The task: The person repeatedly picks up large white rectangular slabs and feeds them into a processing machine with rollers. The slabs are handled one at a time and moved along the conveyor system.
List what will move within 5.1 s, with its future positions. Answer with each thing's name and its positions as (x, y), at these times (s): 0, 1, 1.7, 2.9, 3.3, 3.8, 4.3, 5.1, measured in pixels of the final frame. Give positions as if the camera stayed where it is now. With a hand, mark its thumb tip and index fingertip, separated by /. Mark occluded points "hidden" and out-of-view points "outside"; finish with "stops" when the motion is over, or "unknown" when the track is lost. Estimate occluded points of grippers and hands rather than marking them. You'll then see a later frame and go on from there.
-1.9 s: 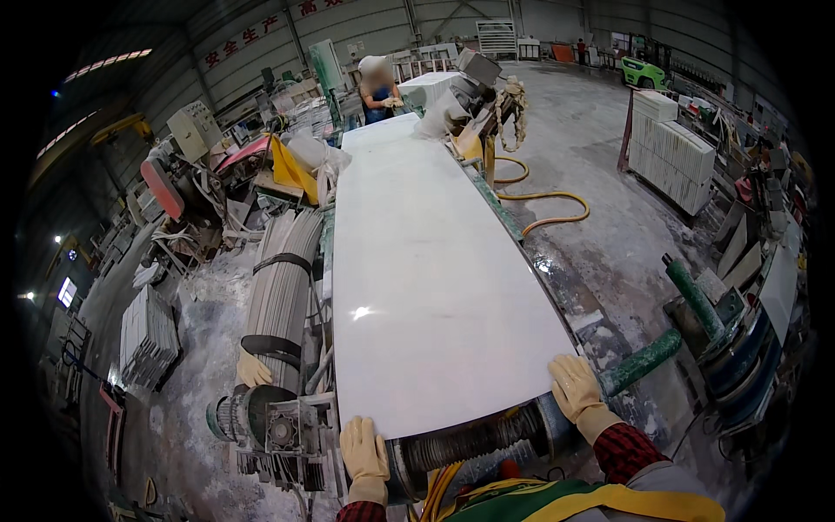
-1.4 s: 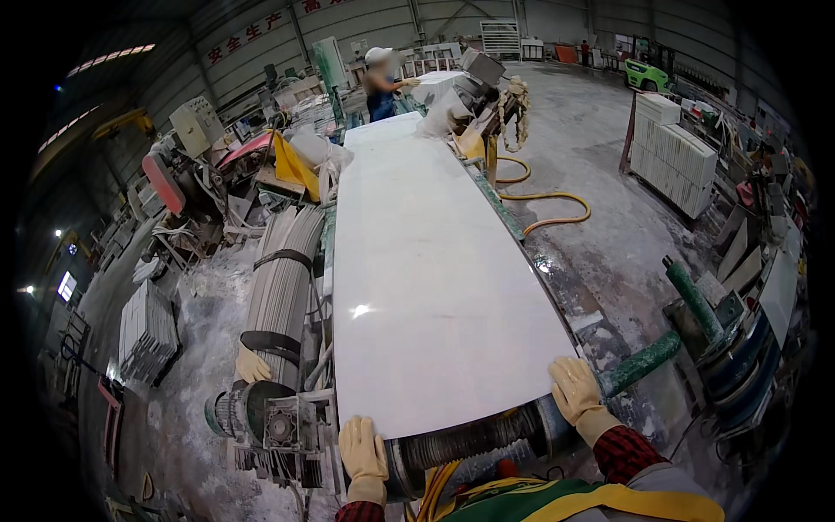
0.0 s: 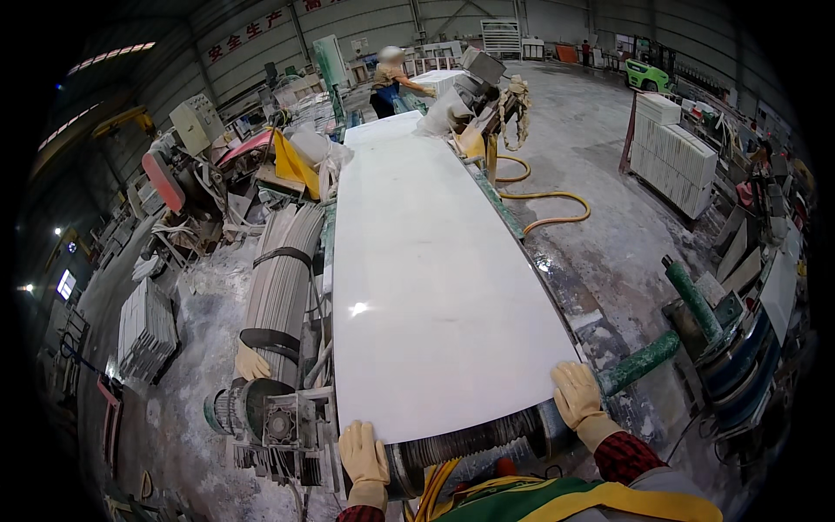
large white rectangular slab: (445, 361) (446, 367) (448, 372) (475, 396) (486, 437) (558, 424) (702, 359) (732, 379)
left hand: (380, 443)/(369, 426) (381, 450)/(368, 431) (382, 453)/(369, 435) (402, 459)/(400, 438) (425, 412)/(408, 385) (451, 430)/(428, 427) (667, 374)/(654, 384) (722, 356)/(708, 361)
right hand: (560, 390)/(559, 373) (561, 395)/(560, 378) (562, 398)/(562, 381) (477, 441)/(475, 441) (486, 483)/(480, 481) (524, 487)/(515, 479) (732, 401)/(728, 395) (744, 408)/(747, 403)

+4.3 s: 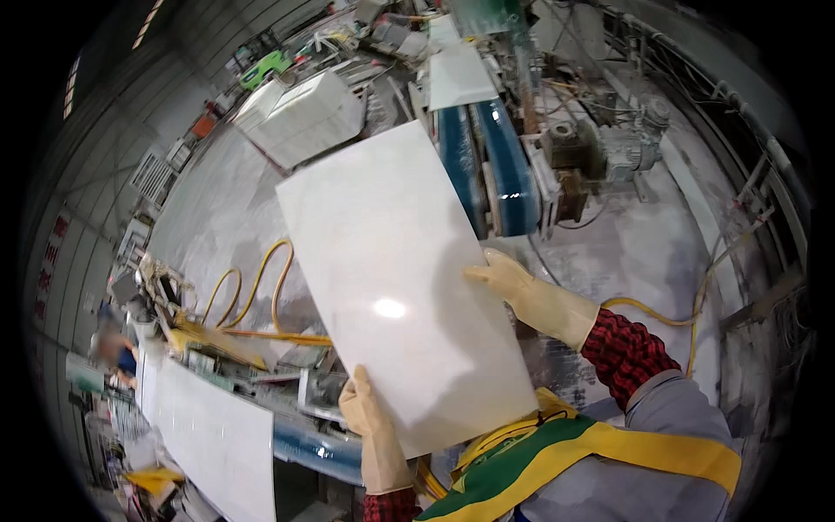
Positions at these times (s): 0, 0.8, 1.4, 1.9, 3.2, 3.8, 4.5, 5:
large white rectangular slab: (402, 281) (481, 185) (471, 147) (473, 136) stops
left hand: (360, 368)/(373, 375) (438, 224)/(439, 239) (442, 221)/(451, 236) (453, 228)/(467, 240) (452, 211)/(468, 227) (454, 249)/(467, 266) (503, 454)/(498, 446) (511, 490)/(502, 486)
right hand: (464, 273)/(459, 269) (528, 201)/(528, 192) (540, 239)/(539, 248) (538, 224)/(530, 237) (536, 217)/(532, 230) (522, 233)/(518, 253) (503, 312)/(506, 323) (451, 377)/(451, 378)

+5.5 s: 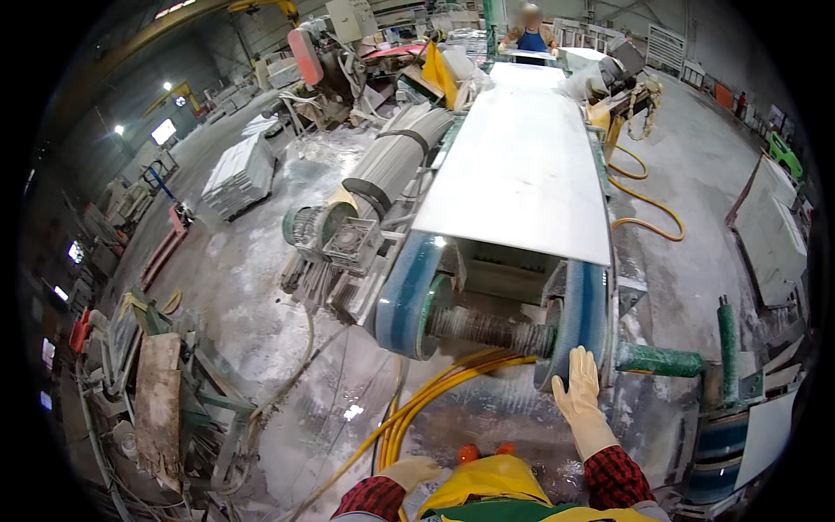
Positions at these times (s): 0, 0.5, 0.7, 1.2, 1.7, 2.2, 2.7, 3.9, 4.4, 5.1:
left hand: (426, 478)/(441, 475) (447, 489)/(445, 486) (442, 491)/(442, 486) (448, 496)/(449, 487) (447, 481)/(453, 472) (436, 483)/(452, 480) (443, 496)/(456, 486) (438, 484)/(446, 471) stops
right hand: (557, 382)/(576, 351) (550, 387)/(569, 355) (550, 391)/(570, 360) (494, 492)/(504, 475) (500, 497)/(495, 484) (492, 482)/(500, 470) (494, 488)/(501, 477) (482, 480)/(490, 465) stops

